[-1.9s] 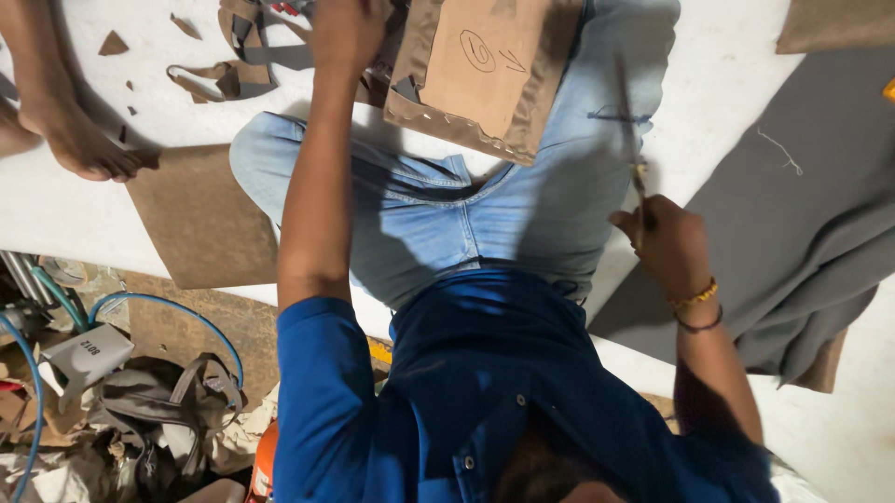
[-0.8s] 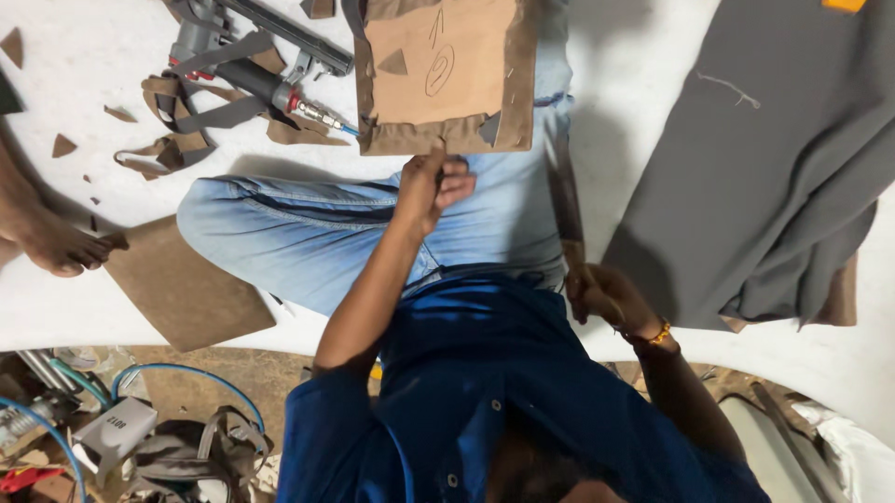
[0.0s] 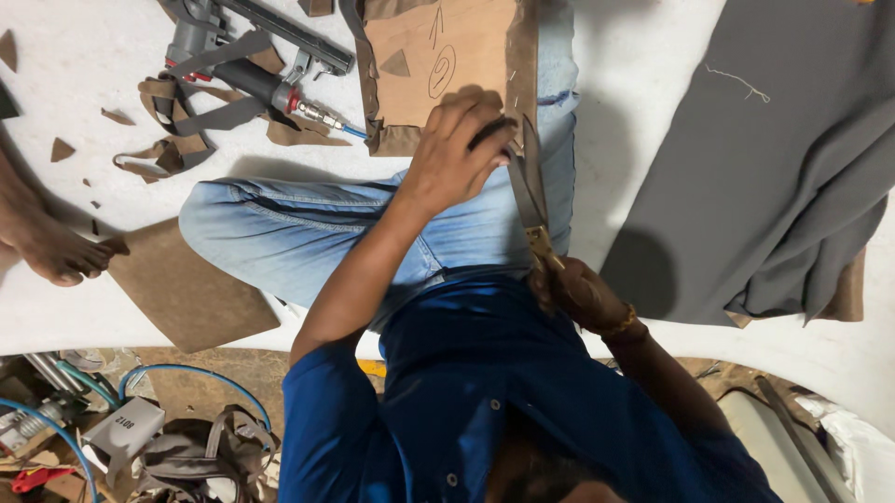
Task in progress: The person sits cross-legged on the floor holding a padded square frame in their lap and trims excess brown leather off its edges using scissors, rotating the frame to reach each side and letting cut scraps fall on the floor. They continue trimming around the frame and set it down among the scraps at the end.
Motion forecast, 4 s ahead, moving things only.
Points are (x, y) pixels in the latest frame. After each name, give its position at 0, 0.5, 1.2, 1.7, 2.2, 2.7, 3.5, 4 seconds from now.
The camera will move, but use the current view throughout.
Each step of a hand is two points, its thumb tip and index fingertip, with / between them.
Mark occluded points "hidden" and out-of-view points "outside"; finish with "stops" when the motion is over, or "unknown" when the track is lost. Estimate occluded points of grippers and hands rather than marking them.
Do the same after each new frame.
large brass-handled scissors: (537, 235) (542, 248) (529, 226) (518, 193) (521, 200) (545, 225) (643, 181) (581, 139)
left hand: (502, 157)/(506, 134) (503, 130)/(493, 113) (505, 153)/(510, 134) (508, 145)/(503, 148) (506, 143)/(501, 148) (419, 97)/(429, 91) (511, 145)/(513, 128) (509, 145)/(509, 140)
right hand: (567, 264)/(542, 286) (584, 290)/(546, 299) (560, 267)/(532, 283) (534, 239)/(532, 257) (535, 237)/(526, 254) (551, 275)/(551, 278) (655, 230)/(711, 207) (612, 185)/(639, 139)

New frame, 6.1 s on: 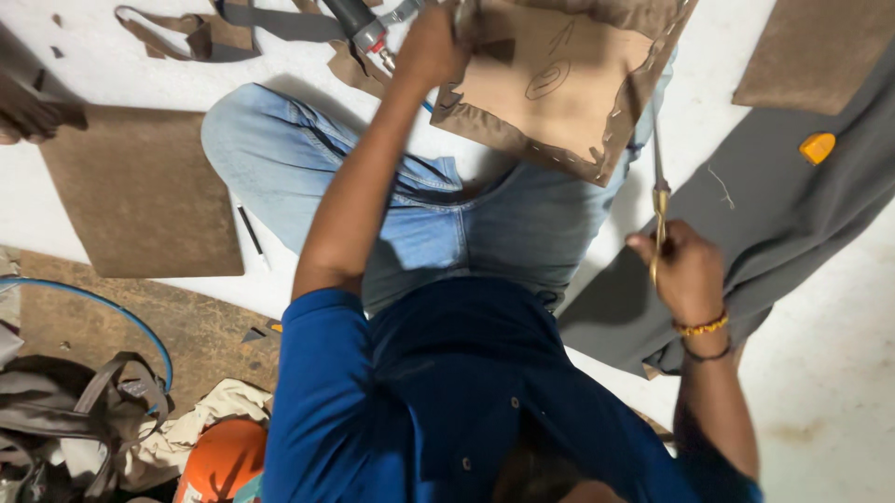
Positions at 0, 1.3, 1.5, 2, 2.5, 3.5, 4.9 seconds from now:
large brass-handled scissors: (660, 193) (722, 178) (708, 266) (623, 214) (636, 233) (629, 203) (643, 228)
brown leather-wrapped square frame: hidden (573, 97) (562, 98) (564, 92) (551, 93) (538, 75) (534, 61)
right hand: (627, 238)/(656, 246) (673, 208)/(711, 210) (678, 306)/(737, 289) (628, 264)/(669, 232) (660, 260)/(688, 259) (633, 248)/(677, 223) (634, 264)/(679, 256)

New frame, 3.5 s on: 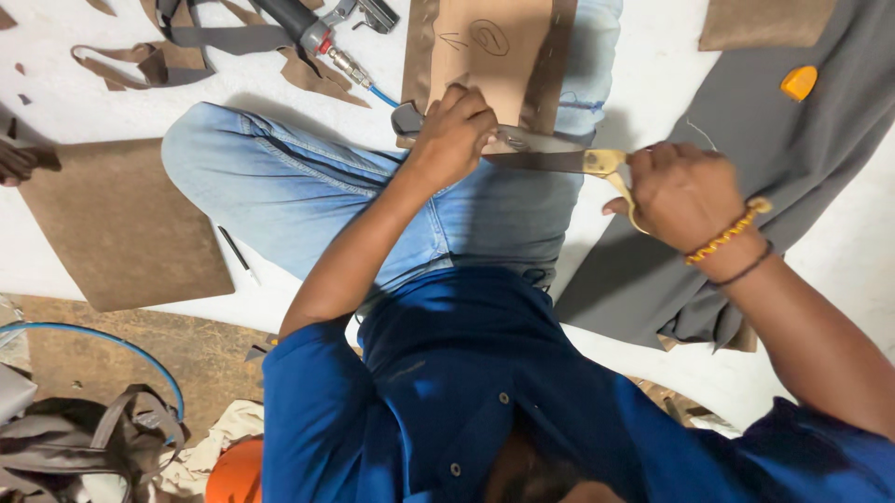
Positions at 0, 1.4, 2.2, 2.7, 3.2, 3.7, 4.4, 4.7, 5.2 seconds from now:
large brass-handled scissors: (596, 162) (605, 183) (531, 140) (595, 173) (649, 231) (602, 245) (617, 178) (627, 183) (663, 143)
brown leather-wrapped square frame: (485, 49) (484, 38) (488, 39) (485, 37) (541, 39) (540, 44) (539, 32) (535, 33) (530, 28)
left hand: (491, 138)/(492, 131) (431, 121)/(432, 99) (459, 97)/(458, 77) (406, 119)/(407, 97) (541, 118)/(529, 121) (583, 112)/(568, 99) (569, 115)/(549, 127) (565, 127)/(548, 137) (547, 119)/(534, 137)
right hand: (608, 208)/(647, 174) (612, 224)/(656, 208) (561, 176)/(582, 161) (600, 222)/(636, 203) (620, 276)/(599, 277) (577, 296)/(547, 299) (566, 216)/(543, 238) (566, 225)/(553, 254) (610, 187)/(570, 218)

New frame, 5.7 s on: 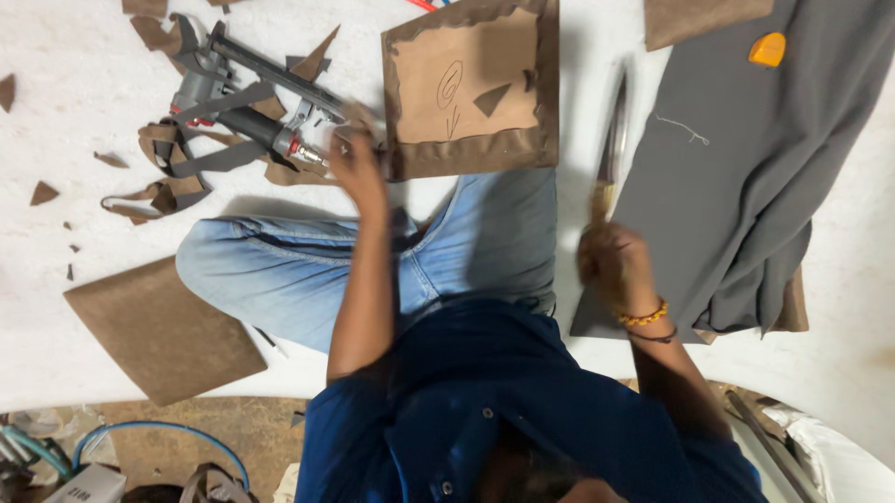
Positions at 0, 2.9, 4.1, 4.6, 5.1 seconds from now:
large brass-handled scissors: (604, 193) (500, 122) (580, 182) (629, 177) (628, 220)
brown leather-wrapped square frame: hidden outside (390, 113) (387, 105) (425, 119)
left hand: (371, 126)/(367, 134) (343, 128)/(345, 95) (462, 261)/(444, 224) (426, 204)/(437, 179) (469, 186)/(469, 175)
right hand: (591, 228)/(586, 248) outside (563, 198)/(577, 194) (602, 215)/(610, 214) (614, 262)/(640, 242)

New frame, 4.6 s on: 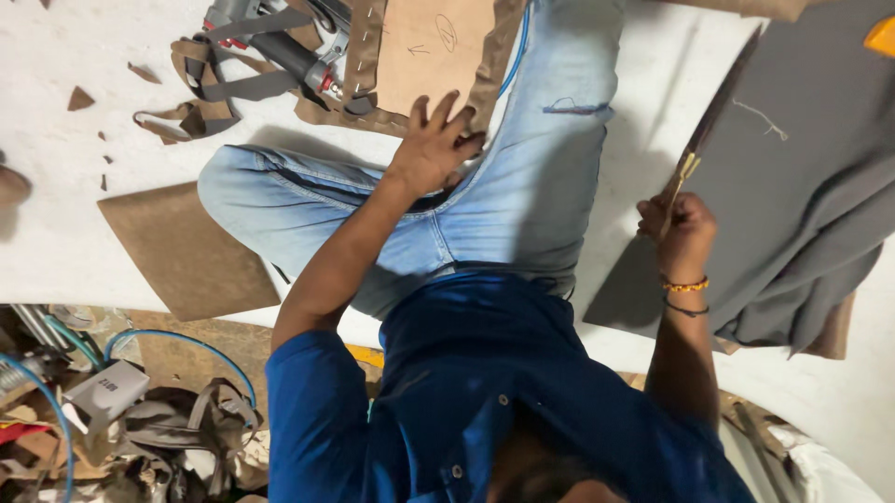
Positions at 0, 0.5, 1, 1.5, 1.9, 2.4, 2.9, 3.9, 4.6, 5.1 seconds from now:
large brass-handled scissors: (688, 165) (676, 214) (654, 209) (602, 178) (604, 177) (610, 176) (711, 191) (605, 271) (564, 259) (565, 256)
brown leather-wrapped square frame: (434, 49) (471, 70) (475, 86) (471, 81) (470, 80) (470, 79) (486, 74) (523, 63) (526, 56) (518, 49)
left hand: (460, 164)/(476, 138) (507, 153)/(509, 140) (531, 161)/(528, 151) (535, 157)/(533, 151) (538, 156)/(539, 151) (529, 93)/(527, 82) unknown
right hand: (648, 204)/(657, 204) (650, 257)/(685, 240) (661, 251)/(700, 228) (629, 206)/(648, 187) (620, 217)/(649, 189) (629, 205)/(654, 194) (667, 239)/(706, 241) (619, 323)/(593, 315) (599, 302)/(567, 317) (583, 296)/(575, 316)

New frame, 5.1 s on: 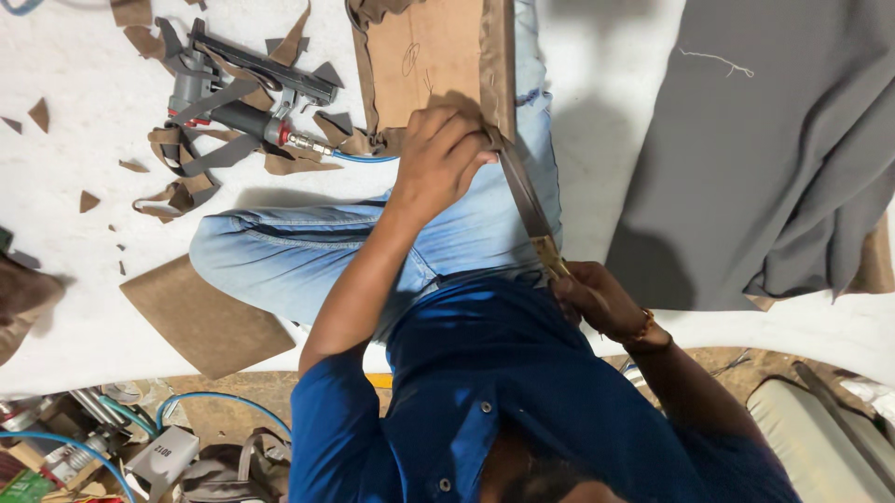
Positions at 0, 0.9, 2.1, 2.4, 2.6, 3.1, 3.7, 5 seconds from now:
large brass-handled scissors: (544, 246) (545, 255) (509, 219) (553, 246) (593, 224) (586, 190) (531, 164) (497, 155)
brown leather-wrapped square frame: (434, 63) (426, 80) (423, 73) (427, 80) (427, 80) (420, 76) (417, 70) (426, 66)
left hand: (495, 162)/(483, 146) (474, 157)/(476, 140) (466, 169)/(475, 159) (375, 99)/(371, 89) (417, 137)/(421, 105) (464, 157)/(460, 141) (473, 153)/(467, 143) (411, 76)/(409, 65)
right hand: (563, 281)/(565, 304) (582, 285)/(565, 304) (515, 254)/(523, 273) (576, 292)/(564, 296) (585, 278)/(592, 258) (593, 234)/(628, 199) (552, 218)/(572, 170) (507, 194)/(533, 177)

